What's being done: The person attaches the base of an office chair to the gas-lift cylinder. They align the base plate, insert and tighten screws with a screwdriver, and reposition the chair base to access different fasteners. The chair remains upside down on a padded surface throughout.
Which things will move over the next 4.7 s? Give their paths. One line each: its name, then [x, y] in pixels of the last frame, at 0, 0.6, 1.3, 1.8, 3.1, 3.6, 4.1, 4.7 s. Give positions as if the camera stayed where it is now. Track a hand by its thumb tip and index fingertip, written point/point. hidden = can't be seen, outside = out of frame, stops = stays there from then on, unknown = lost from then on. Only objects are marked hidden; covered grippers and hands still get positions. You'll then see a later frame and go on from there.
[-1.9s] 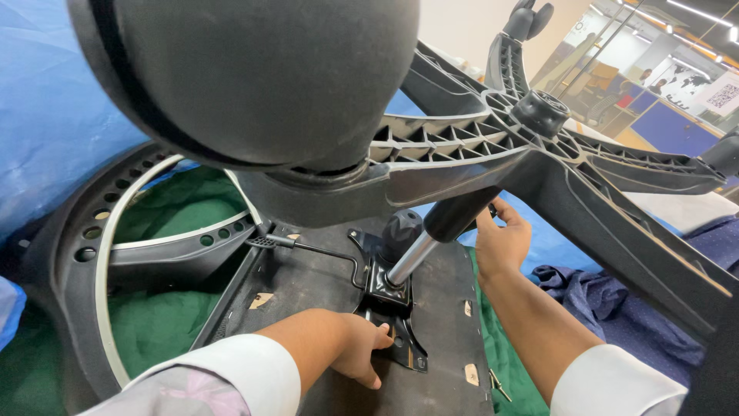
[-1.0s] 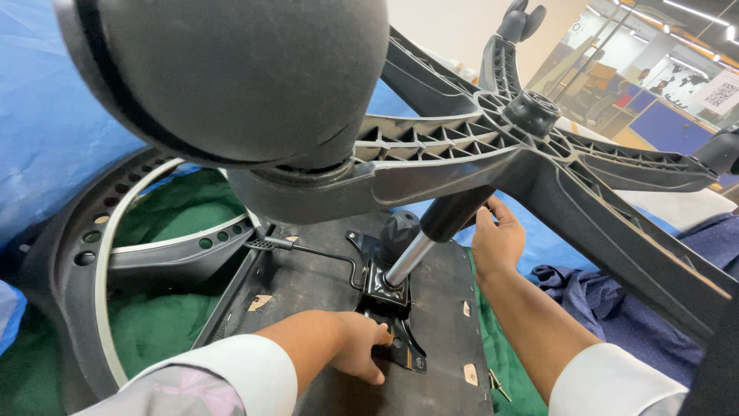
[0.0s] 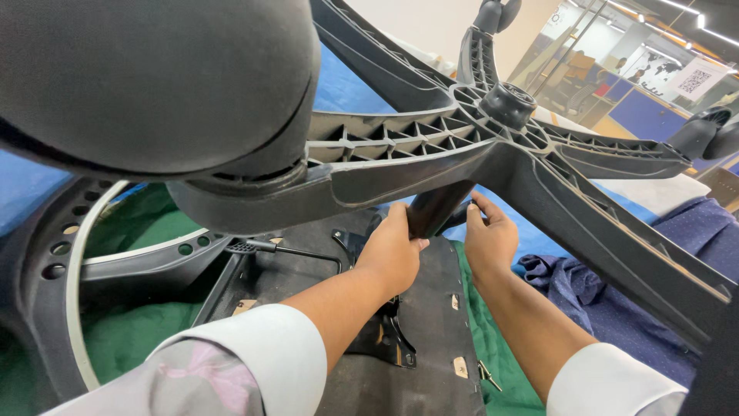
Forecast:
left hand: [423, 240]/[411, 220] [409, 248]/[410, 222] [415, 246]/[409, 222] [416, 246]/[408, 221] [413, 245]/[409, 220] [414, 246]/[410, 218] [409, 249]/[410, 219] [407, 252]/[409, 218]
right hand: [471, 209]/[474, 194] [468, 205]/[471, 195] [458, 199]/[459, 196] [461, 198]/[467, 194] stops

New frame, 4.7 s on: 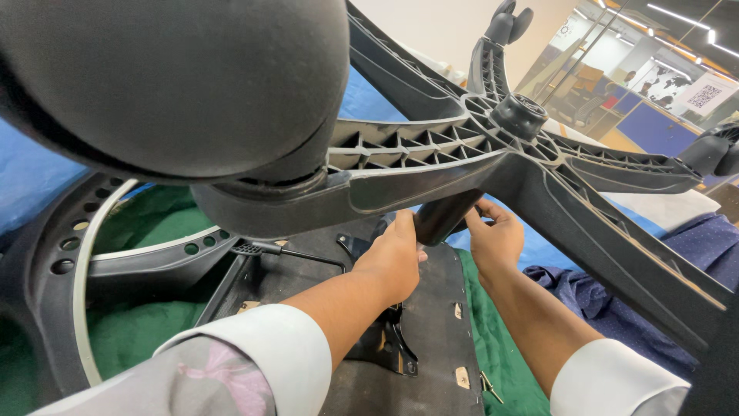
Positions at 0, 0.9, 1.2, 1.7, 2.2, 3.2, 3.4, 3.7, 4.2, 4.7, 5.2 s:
black-handled screwdriver: [461, 225] [462, 220] [458, 224] [458, 224] [460, 224] [463, 220] [465, 218] [462, 220] [444, 282] [422, 315] [421, 344]
left hand: [410, 261]/[413, 227] [406, 263]/[413, 222] [404, 261]/[412, 223] [402, 262]/[413, 227] [403, 262]/[412, 226] [410, 260]/[409, 226] [411, 261]/[408, 225] [404, 263]/[410, 227] [402, 260]/[409, 229] [422, 254]/[412, 231] [420, 249]/[412, 229]
right hand: [466, 206]/[470, 205] [474, 207]/[466, 197] [467, 204]/[470, 200] [460, 208]/[459, 204] [466, 205]/[465, 199] [462, 198]/[456, 200] [458, 208]/[459, 208] [466, 212]/[460, 203] [488, 284]/[495, 277] [437, 322]/[430, 322] [426, 276]/[431, 271]

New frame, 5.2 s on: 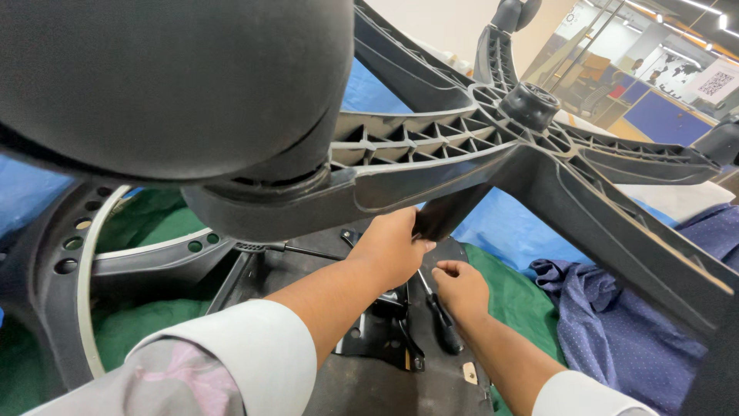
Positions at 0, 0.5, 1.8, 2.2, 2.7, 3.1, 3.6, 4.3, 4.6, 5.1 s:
left hand: [431, 243]/[421, 223] [430, 249]/[418, 232] [377, 307]/[378, 288] [376, 305]/[377, 288] [374, 304]/[375, 286] [375, 303]/[376, 287] [395, 293]/[393, 277] [379, 287]/[378, 271] [376, 293]/[376, 277] [372, 290]/[372, 275]
right hand: [436, 271]/[441, 267] [415, 258]/[416, 257] [413, 264]/[418, 265] [420, 258]/[422, 256] [417, 254]/[414, 254] [413, 262]/[412, 261] stops

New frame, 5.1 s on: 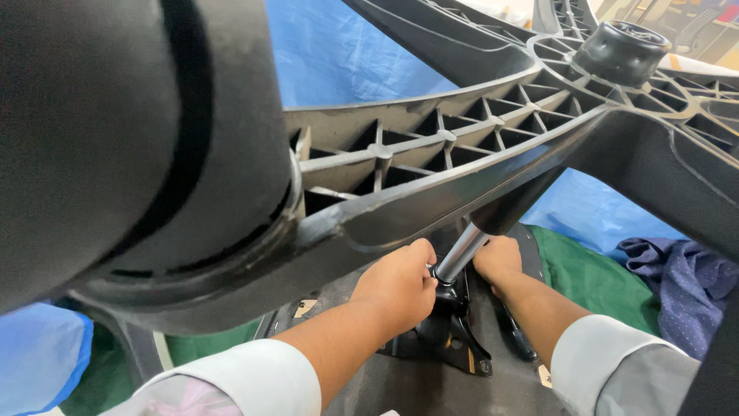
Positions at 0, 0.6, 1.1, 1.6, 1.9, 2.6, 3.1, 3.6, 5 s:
black-handled screwdriver: [508, 320] [508, 320] [508, 320] [508, 320] [508, 320] [513, 307] [557, 340] hidden hidden
left hand: [429, 284]/[428, 266] [422, 289]/[422, 272] [422, 293]/[418, 278] [422, 295]/[419, 278] [429, 296]/[424, 280] [441, 305]/[437, 289] [460, 314]/[459, 302] [536, 384]/[559, 322] [381, 203]/[375, 204]
right hand: [475, 244]/[476, 243] [479, 240]/[479, 240] [480, 244]/[478, 240] [483, 241]/[484, 233] [494, 232]/[495, 231] [494, 305]/[518, 273] [545, 327]/[547, 312] [551, 338]/[572, 333] [571, 312]/[650, 213]

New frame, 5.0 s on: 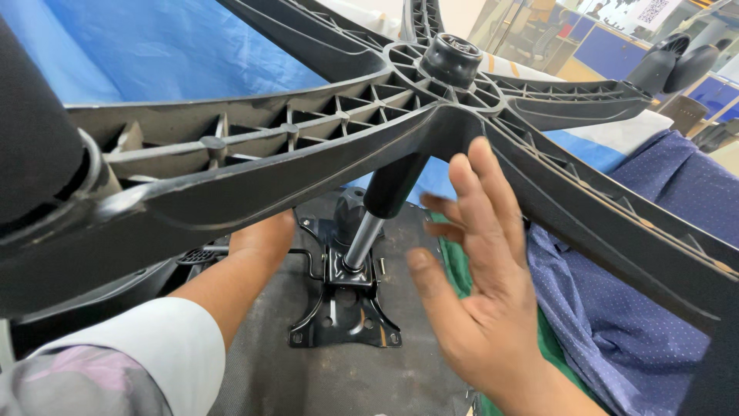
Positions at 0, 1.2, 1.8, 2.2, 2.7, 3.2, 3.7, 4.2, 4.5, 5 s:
black-handled screwdriver: hidden [253, 191] [261, 200] [264, 196] [268, 196] [270, 190] [271, 189] [273, 191] [269, 187] [263, 181]
left hand: [286, 201]/[282, 203] [287, 202]/[278, 180] [288, 200]/[278, 174] [286, 195]/[277, 176] [291, 191]/[282, 169] [299, 183]/[292, 171] [299, 186]/[295, 167] [302, 182]/[295, 172] [310, 173]/[303, 167] [315, 173]/[309, 166]
right hand: [420, 261]/[459, 180] [389, 299]/[383, 264] [366, 412]/[386, 354] [364, 415]/[385, 355] [371, 406]/[383, 351] [343, 359]/[346, 301] [347, 391]/[344, 319] stops

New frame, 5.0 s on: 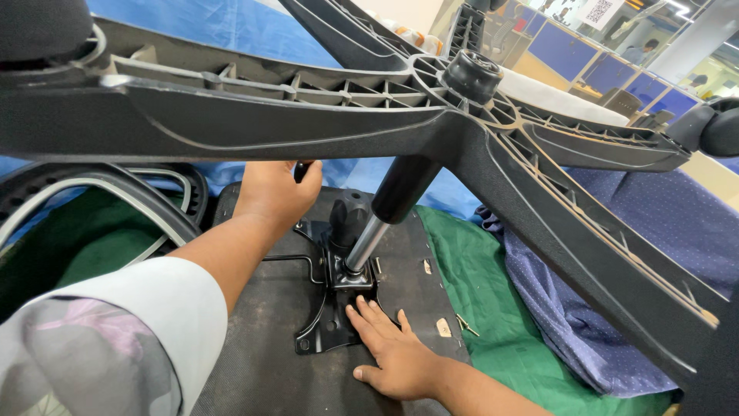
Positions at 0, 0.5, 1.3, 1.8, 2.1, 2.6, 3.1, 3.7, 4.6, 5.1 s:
black-handled screwdriver: [301, 177] [309, 182] [299, 183] [296, 184] [296, 190] [296, 182] [294, 180] [288, 182] stops
left hand: [322, 165]/[315, 158] [325, 169]/[313, 162] [312, 169]/[306, 158] [308, 168]/[308, 152] [304, 169]/[293, 157] [322, 174]/[287, 184] [305, 168]/[311, 165] [311, 167]/[294, 184] [298, 166]/[286, 176] [312, 168]/[310, 178]

